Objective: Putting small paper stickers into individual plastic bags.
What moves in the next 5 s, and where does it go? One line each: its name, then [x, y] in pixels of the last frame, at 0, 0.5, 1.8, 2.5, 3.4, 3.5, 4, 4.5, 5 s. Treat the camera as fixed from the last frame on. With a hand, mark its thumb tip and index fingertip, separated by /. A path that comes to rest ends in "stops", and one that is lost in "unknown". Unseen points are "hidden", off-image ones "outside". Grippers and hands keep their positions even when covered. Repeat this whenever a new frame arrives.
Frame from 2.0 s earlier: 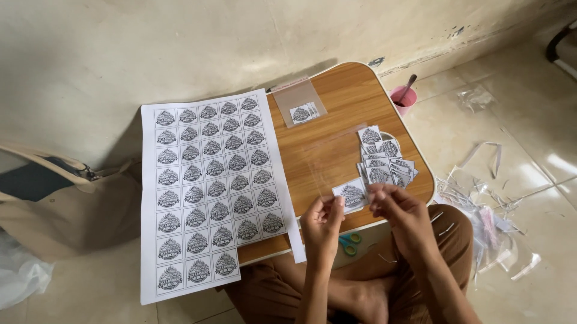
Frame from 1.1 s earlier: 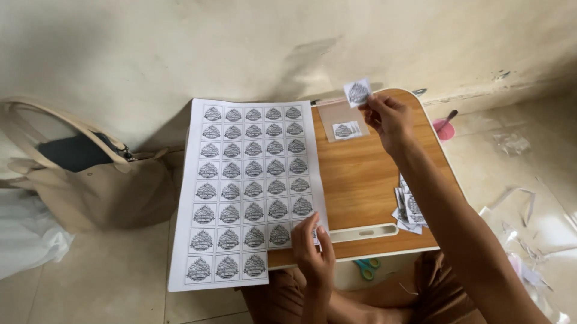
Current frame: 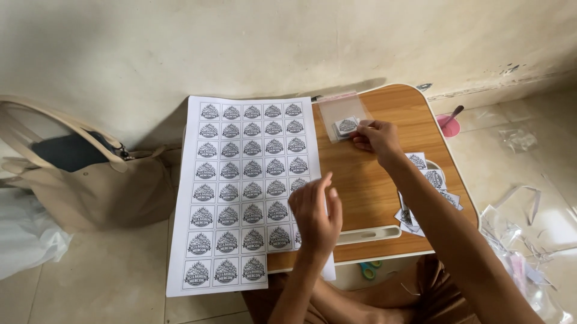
left hand: [333, 187]/[333, 173] [330, 149]/[327, 140] [330, 111]/[317, 106] [338, 135]/[323, 133] [346, 136]/[329, 135] [347, 137]/[330, 136] [356, 146]/[337, 137] [317, 228]/[324, 209] [319, 243]/[324, 220]
right hand: [360, 127]/[362, 127] [367, 127]/[372, 120] [361, 107]/[366, 100] [389, 102]/[372, 115] [390, 103]/[371, 119] [389, 102]/[371, 120] [440, 108]/[438, 95] [502, 295]/[527, 276] [537, 303]/[541, 302]

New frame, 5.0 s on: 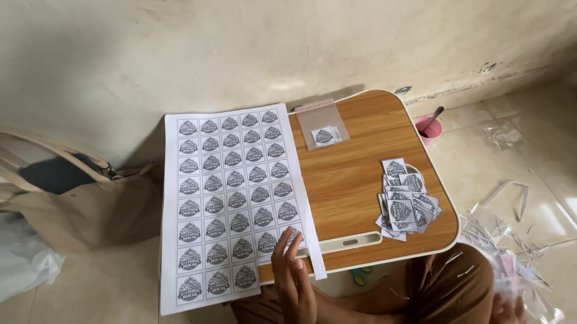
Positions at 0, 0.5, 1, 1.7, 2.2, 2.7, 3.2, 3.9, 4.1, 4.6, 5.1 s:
clear plastic bag with a seal strip: hidden hidden [365, 231] [369, 248] [353, 235] [343, 208] [352, 220] [351, 218] [340, 204] [347, 223] [357, 226]
left hand: [298, 261]/[303, 236] [342, 263]/[342, 239] [360, 257]/[384, 225] [370, 255]/[373, 248] [342, 248]/[354, 248] [341, 242]/[340, 237] [360, 252]/[363, 243] [357, 251]/[355, 232] [355, 246]/[353, 218] [370, 251]/[370, 229] [354, 255]/[339, 209]
right hand: [528, 301]/[532, 299] [532, 239]/[509, 237] [393, 245]/[397, 276] [396, 222]/[380, 214] [372, 236]/[374, 234] [360, 253]/[356, 240] [357, 254]/[364, 234] [361, 265]/[351, 255] [365, 259]/[352, 238] [395, 260]/[367, 265] [381, 255]/[378, 230]

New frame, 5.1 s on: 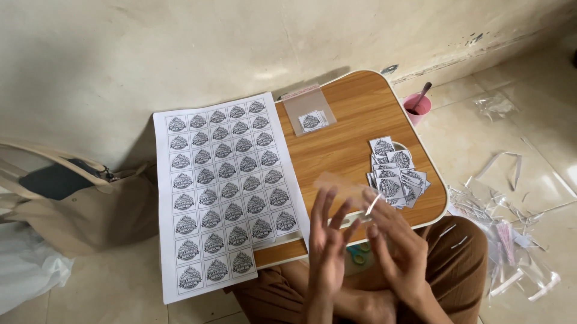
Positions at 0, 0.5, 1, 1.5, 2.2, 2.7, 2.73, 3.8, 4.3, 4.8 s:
clear plastic bag with a seal strip: [343, 205] [331, 227] [332, 226] [336, 223] [342, 222] [345, 224] [343, 226] [312, 226] [314, 226] [309, 213]
small square paper logo sticker: hidden hidden hidden hidden hidden hidden hidden [409, 185] [409, 190] [362, 229]
left hand: [339, 232]/[325, 190] [311, 204]/[314, 166] [317, 214]/[308, 165] [340, 215]/[326, 168] [368, 228]/[346, 185] [356, 238]/[349, 186] [352, 237]/[347, 185] [295, 218]/[296, 218] [297, 218]/[298, 218] [300, 208]/[301, 211]
right hand: [367, 232]/[363, 208] [344, 266]/[339, 229] [392, 221]/[365, 211] [399, 215]/[347, 215] [400, 210]/[353, 197] [400, 210]/[356, 194] [398, 210]/[353, 195] [389, 197]/[397, 180] [392, 193]/[399, 184] [378, 232]/[379, 216]

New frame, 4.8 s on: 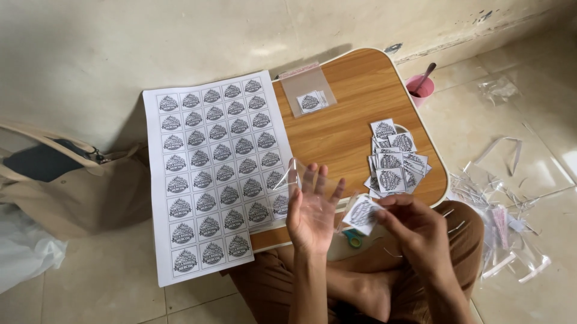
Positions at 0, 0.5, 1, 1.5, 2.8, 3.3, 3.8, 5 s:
clear plastic bag with a seal strip: [309, 198] [325, 197] [327, 199] [341, 202] [334, 196] [341, 200] [356, 200] [351, 210]
small square paper logo sticker: [363, 214] [361, 208] [365, 211] [351, 209] [334, 191] [334, 193] [338, 190] [343, 186]
left hand: [300, 192]/[301, 195] [314, 190]/[306, 157] [316, 192]/[309, 157] [327, 195]/[319, 158] [319, 198]/[327, 160] [332, 196]/[328, 159] [358, 211]/[361, 166] [312, 192]/[319, 157]
right hand: [379, 218]/[381, 202] [373, 214]/[375, 205] [378, 214]/[377, 203] [370, 217]/[367, 203] [366, 254]/[351, 203] [367, 252]/[350, 206] [371, 253]/[352, 199] [379, 245]/[354, 202]

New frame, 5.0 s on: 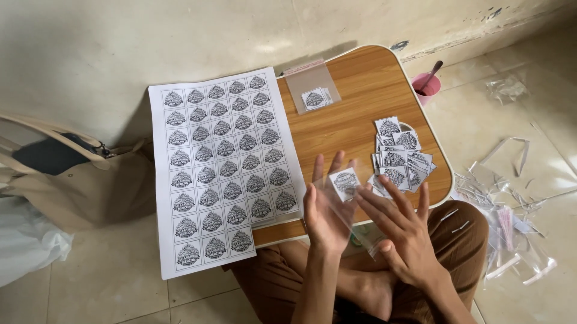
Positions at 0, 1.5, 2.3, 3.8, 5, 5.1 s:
clear plastic bag with a seal strip: [353, 207] [343, 201] [349, 187] [363, 182] stops
small square paper logo sticker: [345, 184] [330, 178] [338, 181] [343, 198] stops
left hand: [314, 189]/[321, 154] [315, 180]/[318, 156] [317, 195]/[311, 164] [332, 190]/[330, 166] [325, 179]/[340, 173] [320, 179]/[341, 173]
right hand: [381, 242]/[356, 200] [379, 224]/[368, 206] [377, 208]/[385, 184] [386, 197]/[389, 190] [376, 192]/[361, 194] [377, 192]/[360, 192]

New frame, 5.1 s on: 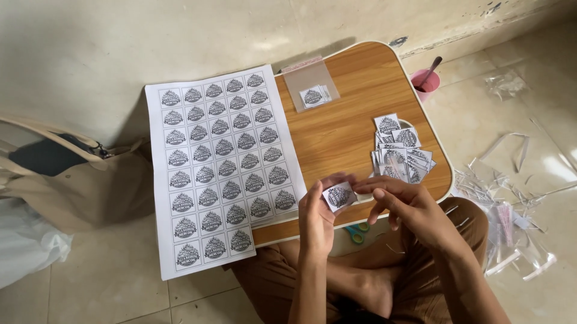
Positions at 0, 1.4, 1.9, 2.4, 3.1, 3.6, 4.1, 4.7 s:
clear plastic bag with a seal strip: [365, 182] [348, 170] [351, 181] [339, 162] [335, 124] [305, 83] stops
small square paper logo sticker: [339, 196] [350, 190] [365, 205] [353, 183] [340, 136] [310, 94] stops
left hand: [318, 178]/[340, 171] [340, 186]/[339, 167] [332, 182]/[334, 172] [323, 159]/[319, 148] [287, 191]/[284, 176] [300, 205]/[298, 194] stops
right hand: [375, 191]/[359, 191] [362, 186]/[363, 183] [376, 199]/[374, 194] [370, 185]/[367, 182] [355, 140]/[358, 140] [325, 93]/[323, 95] stops

